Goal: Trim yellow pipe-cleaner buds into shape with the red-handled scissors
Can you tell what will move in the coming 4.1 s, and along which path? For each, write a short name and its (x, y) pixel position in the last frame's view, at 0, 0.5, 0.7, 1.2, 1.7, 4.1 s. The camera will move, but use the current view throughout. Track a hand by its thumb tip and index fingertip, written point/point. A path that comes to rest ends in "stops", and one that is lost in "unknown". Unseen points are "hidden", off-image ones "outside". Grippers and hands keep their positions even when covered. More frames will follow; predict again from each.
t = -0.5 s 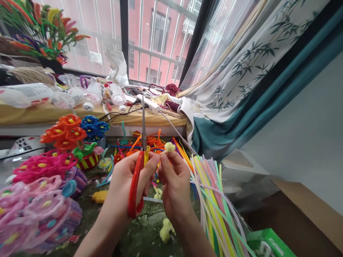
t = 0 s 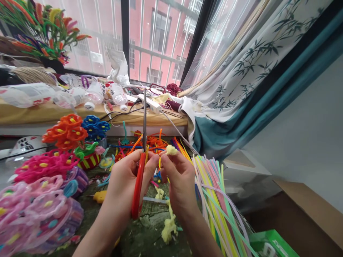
red-handled scissors: (146, 149) (146, 150) (146, 149) (144, 149) (141, 157) (149, 166)
yellow pipe-cleaner bud: (171, 151) (175, 151) (174, 152) (178, 163) (194, 152) (198, 147)
right hand: (158, 155)/(161, 159) (164, 154)/(167, 156) (166, 155)/(171, 144) (170, 168)/(173, 157) (192, 151)/(190, 149) (199, 143)/(193, 147)

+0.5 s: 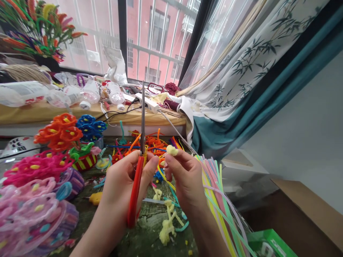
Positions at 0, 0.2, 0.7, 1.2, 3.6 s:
red-handled scissors: (143, 150) (142, 150) (141, 149) (137, 157) (146, 166)
yellow pipe-cleaner bud: (172, 151) (171, 152) (175, 163) (192, 152) (196, 147)
left hand: (159, 158)/(149, 176) (160, 157)/(148, 178) (160, 156)/(147, 180) (145, 164)/(133, 163) (134, 171)/(135, 172)
right hand: (161, 155)/(165, 156) (163, 155)/(168, 144) (167, 169)/(170, 158) (190, 151)/(188, 149) (197, 143)/(191, 146)

